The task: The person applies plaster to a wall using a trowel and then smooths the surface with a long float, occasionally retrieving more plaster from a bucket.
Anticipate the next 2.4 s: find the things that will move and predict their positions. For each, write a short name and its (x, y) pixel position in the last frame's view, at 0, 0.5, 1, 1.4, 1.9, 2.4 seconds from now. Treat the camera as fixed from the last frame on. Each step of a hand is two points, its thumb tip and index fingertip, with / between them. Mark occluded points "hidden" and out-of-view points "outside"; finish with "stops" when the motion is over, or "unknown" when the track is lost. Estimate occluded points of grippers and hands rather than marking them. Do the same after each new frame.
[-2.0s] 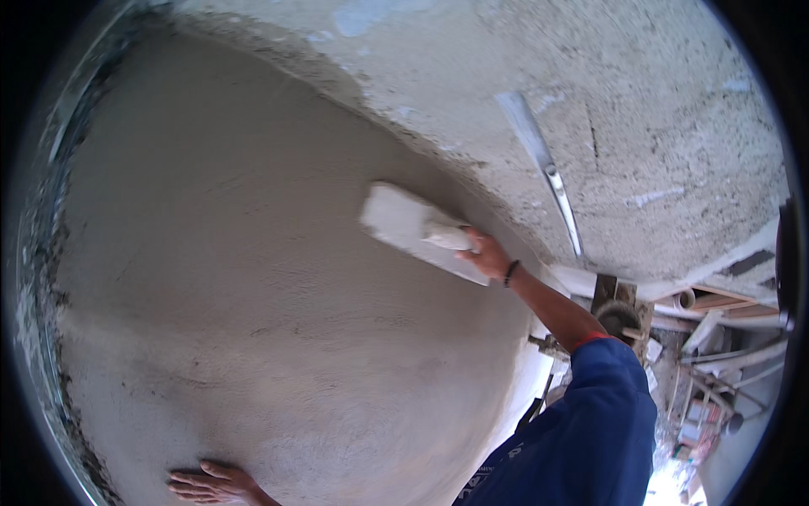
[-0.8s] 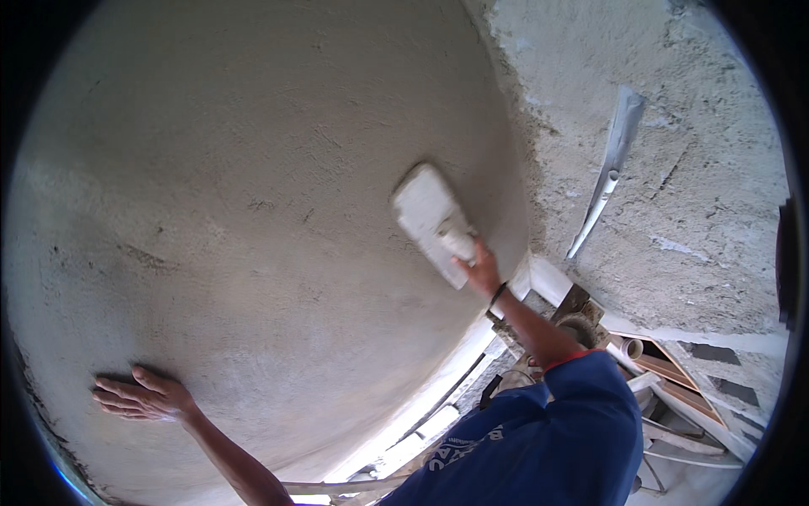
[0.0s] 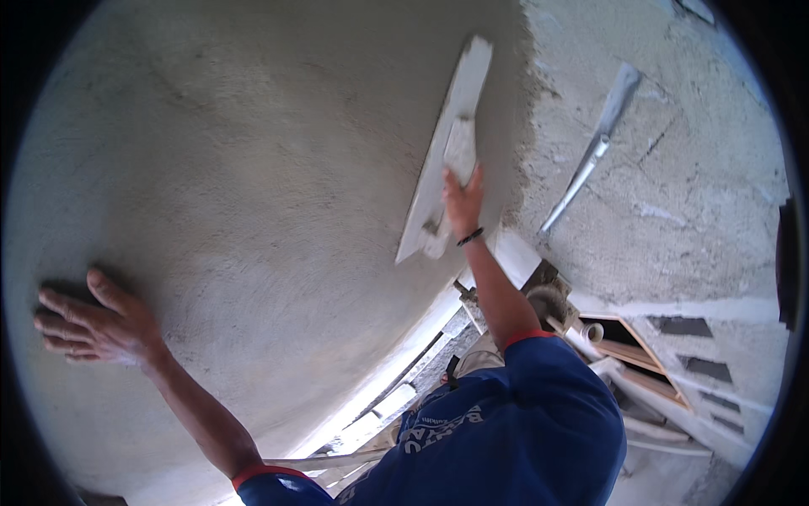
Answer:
long plastering float: (447, 149) (395, 294) (430, 195) (390, 1) (259, 22) outside
right hand: (444, 172)/(463, 163) (412, 287)/(409, 294) (443, 200)/(446, 199) (410, 2)/outside (304, 92)/(347, 30) (371, 11)/outside

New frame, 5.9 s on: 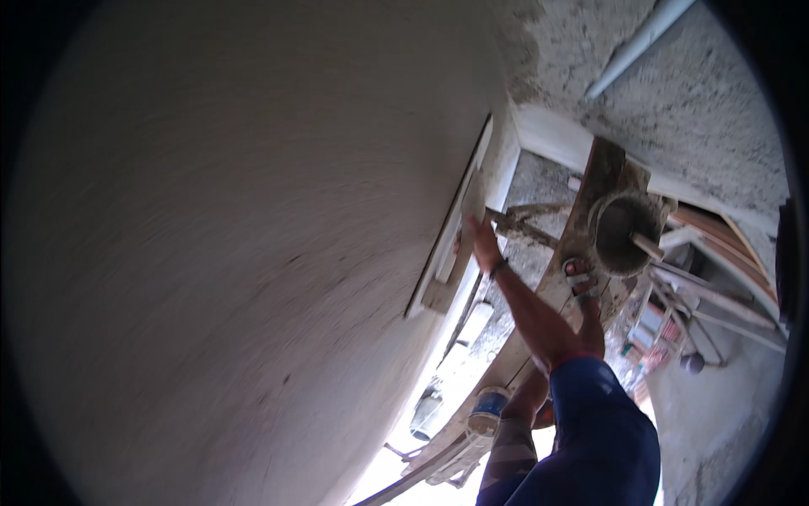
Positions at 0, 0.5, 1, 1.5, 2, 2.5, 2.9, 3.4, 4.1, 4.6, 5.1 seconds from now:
long plastering float: (453, 221) (194, 283) hidden hidden hidden hidden hidden hidden hidden hidden hidden
right hand: (467, 214)/(468, 218) (296, 377)/(277, 299) unknown

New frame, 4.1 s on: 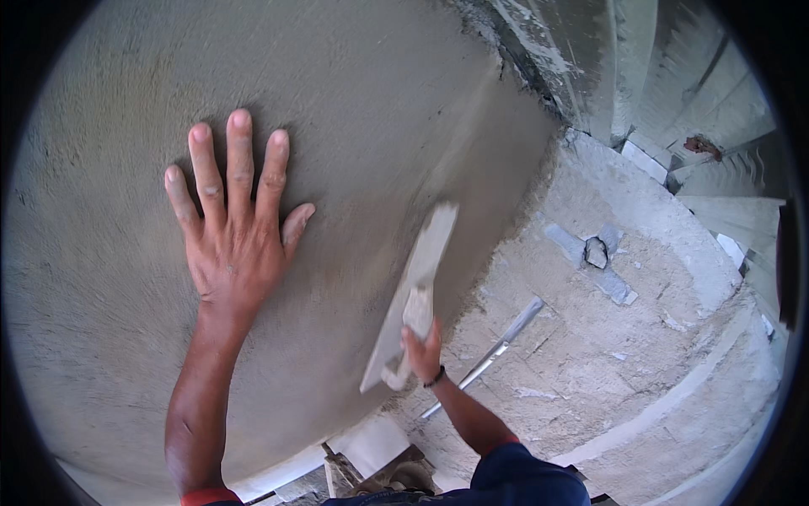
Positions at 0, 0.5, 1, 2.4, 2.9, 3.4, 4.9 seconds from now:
long plastering float: (411, 299) (434, 385) (449, 339) (324, 225) (237, 429) (349, 454) (430, 489)
left hand: (310, 211)/(284, 133) (222, 243)/(148, 184) (93, 357)/(58, 372) (102, 353)/(70, 373) (192, 487)/(182, 492) outside outside
right hand: (405, 331)/(418, 316) (438, 414)/(448, 394) (449, 369)/(461, 351) (339, 295)/(353, 248) (294, 447)/(268, 417) (371, 459)/(354, 436) (436, 498)/(441, 486)

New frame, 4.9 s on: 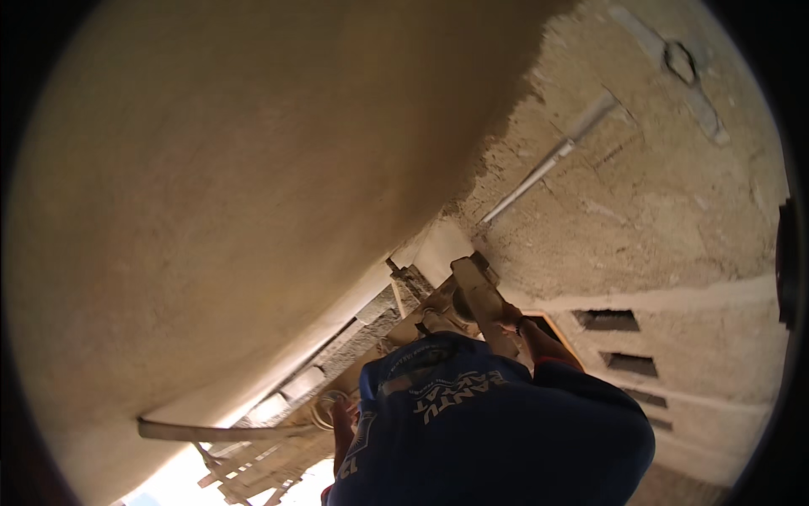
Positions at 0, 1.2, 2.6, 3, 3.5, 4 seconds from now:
long plastering float: (484, 307) (484, 321) (490, 305) (496, 284) (496, 293) (508, 295)
left hand: (336, 397)/(341, 400) (97, 173)/(29, 207) unknown
right hand: (489, 320)/(495, 304) (486, 330)/(494, 326) (492, 317)/(497, 312) (491, 294)/(497, 289) (498, 307)/(501, 304) (507, 310)/(514, 306)

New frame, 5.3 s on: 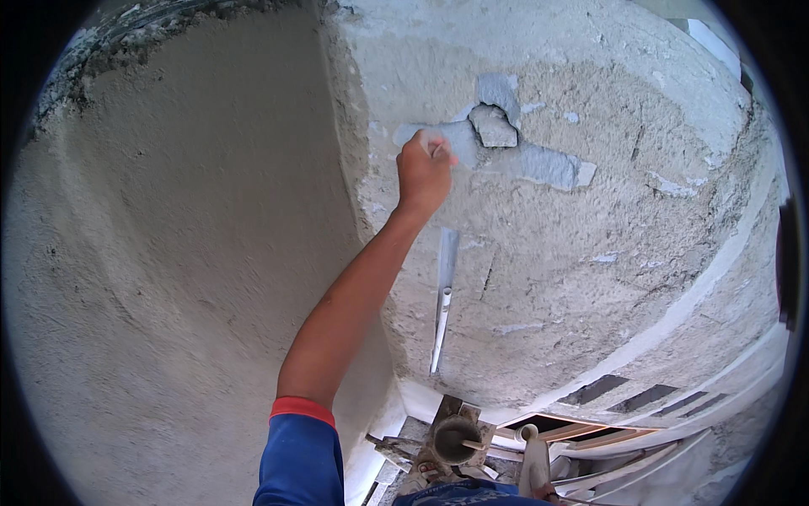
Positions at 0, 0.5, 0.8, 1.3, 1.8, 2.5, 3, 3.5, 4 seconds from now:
long plastering float: (535, 466) (517, 453) (527, 474) (527, 462) (528, 464) (532, 460) (530, 476) (515, 464) (507, 493)
left hand: (443, 148)/(443, 144) (455, 126)/(459, 133) (459, 127)/(463, 133) (450, 134)/(450, 140) (457, 136)/(451, 138) (450, 133)/(445, 135) (428, 380)/(419, 378) outside outside
right hand: (527, 486)/(536, 482) (519, 474)/(527, 469) (519, 489)/(527, 486) (522, 485)/(532, 481) (523, 484)/(532, 479) (530, 485)/(539, 480) (526, 494)/(535, 490) (518, 483)/(523, 476) outside/(512, 503)

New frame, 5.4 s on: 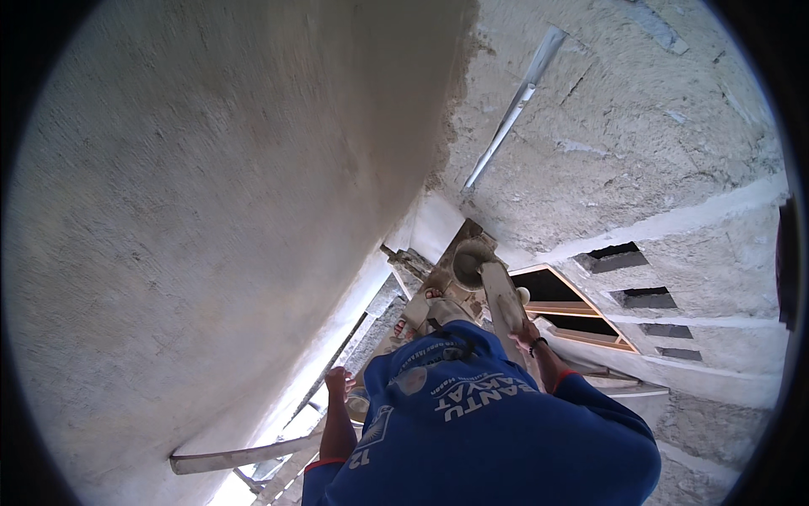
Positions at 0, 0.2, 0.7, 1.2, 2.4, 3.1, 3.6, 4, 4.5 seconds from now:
long plastering float: (507, 316) (509, 313) (505, 286) (487, 251) (438, 262) (394, 305) (393, 325) (380, 354) (389, 366)
left hand: (342, 367)/(343, 366) (343, 372)/(344, 371) (366, 383)/(369, 383) (392, 388)/(392, 384) (449, 420)/(452, 416) (503, 416)/(506, 412) (531, 413)/(537, 408) (558, 410)/(564, 406) (570, 403)/(575, 398)
right hand: (509, 335)/(517, 326) (515, 331)/(522, 322) (513, 307)/(517, 295) (515, 264)/(513, 254) (452, 257)/(444, 241) (404, 294)/(394, 284) (405, 315)/(396, 306) (398, 350)/(392, 341) (406, 375)/(405, 367)

